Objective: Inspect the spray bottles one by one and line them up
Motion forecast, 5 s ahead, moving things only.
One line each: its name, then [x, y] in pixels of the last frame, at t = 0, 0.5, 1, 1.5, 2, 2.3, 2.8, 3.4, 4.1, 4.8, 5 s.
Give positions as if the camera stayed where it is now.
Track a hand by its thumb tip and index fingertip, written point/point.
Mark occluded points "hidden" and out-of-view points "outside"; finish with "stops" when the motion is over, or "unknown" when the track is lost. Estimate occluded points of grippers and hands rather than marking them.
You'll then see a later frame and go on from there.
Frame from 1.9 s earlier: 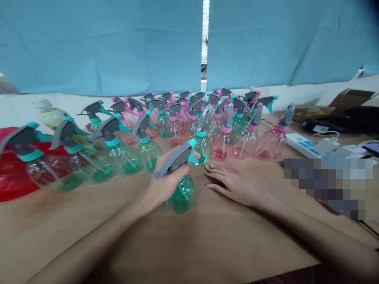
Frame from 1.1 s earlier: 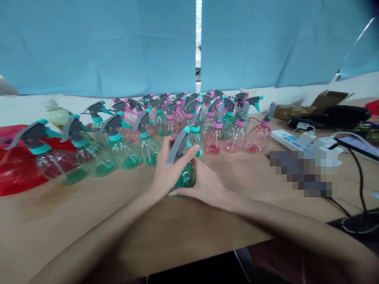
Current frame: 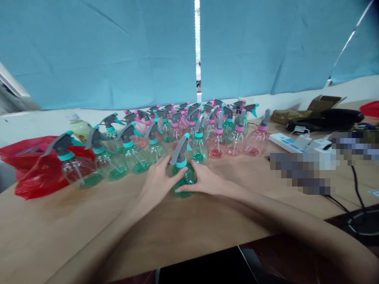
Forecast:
green spray bottle with gray trigger head: [183, 170] [174, 156] [179, 149] [178, 144] stops
green spray bottle with gray trigger head: [199, 141] [199, 141] [199, 141] [198, 141] [198, 142] [201, 146] [197, 165] [190, 174] [189, 165] stops
left hand: [186, 167]/[180, 162] [177, 152]/[173, 146] [180, 144]/[174, 138] [180, 141]/[174, 134] [182, 169]/[180, 157] [191, 165]/[189, 158] [209, 155]/[200, 139] [200, 158]/[204, 149] [196, 154]/[200, 151] [194, 156]/[202, 144] [195, 156]/[201, 148]
right hand: [179, 191]/[181, 165] [192, 160]/[196, 148] [194, 147]/[202, 136] [193, 146]/[201, 137] [191, 147]/[203, 138] [195, 152]/[204, 142] [193, 175]/[195, 158] [191, 192]/[193, 171] [206, 174]/[201, 171] stops

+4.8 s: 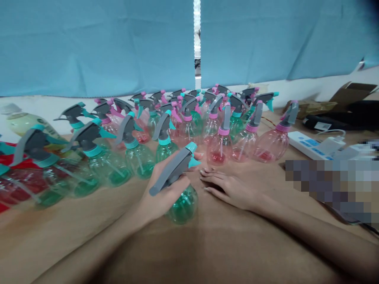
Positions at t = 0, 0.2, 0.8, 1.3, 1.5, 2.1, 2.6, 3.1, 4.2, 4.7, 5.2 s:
left hand: [187, 177]/[199, 157] [188, 177]/[198, 163] [187, 175]/[195, 171] [186, 176]/[193, 170] [188, 174]/[190, 173] [189, 174]/[198, 159] [189, 174]/[198, 159] [189, 174]/[192, 171] unknown

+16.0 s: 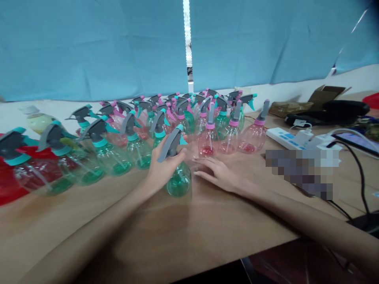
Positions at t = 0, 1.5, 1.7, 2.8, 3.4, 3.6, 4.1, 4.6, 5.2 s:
green spray bottle with gray trigger head: [176, 167] [186, 141] [186, 139] [186, 135] stops
pink spray bottle with gray trigger head: [209, 134] [209, 134] [209, 134] [208, 131] [211, 140] [210, 152] [192, 168] [171, 174] [171, 172]
left hand: [186, 150]/[184, 139] [176, 186]/[179, 173] [182, 183]/[187, 171] [200, 166]/[204, 160] [204, 154]/[203, 155] [211, 150]/[205, 138] [205, 155]/[207, 143] [177, 160]/[186, 149] [177, 160]/[185, 149]
right hand: [198, 174]/[193, 163] [183, 152]/[186, 134] [184, 150]/[187, 134] [204, 137]/[212, 123] [206, 145]/[212, 139] [208, 156]/[211, 148] [176, 195]/[189, 165] [204, 186]/[200, 169] [200, 191]/[199, 167]

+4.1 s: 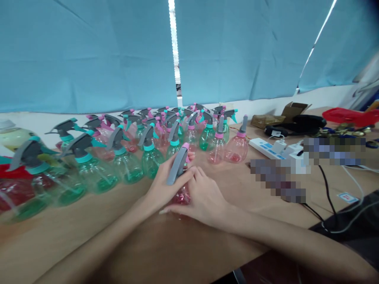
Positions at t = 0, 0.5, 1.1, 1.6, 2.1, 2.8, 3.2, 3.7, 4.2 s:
pink spray bottle with gray trigger head: [181, 181] [160, 190] [159, 188] stops
left hand: [192, 169]/[194, 157] [166, 174]/[174, 163] [166, 174]/[174, 163] [163, 175]/[166, 174] [163, 175]/[168, 169] [165, 173]/[169, 168] [165, 172]/[170, 167] [166, 173]/[166, 171] [165, 172]/[171, 164]
right hand: [164, 211]/[178, 178] [193, 200]/[190, 181] [190, 205]/[188, 179] [179, 206]/[177, 183] [181, 199]/[176, 184] [186, 190]/[181, 180] stops

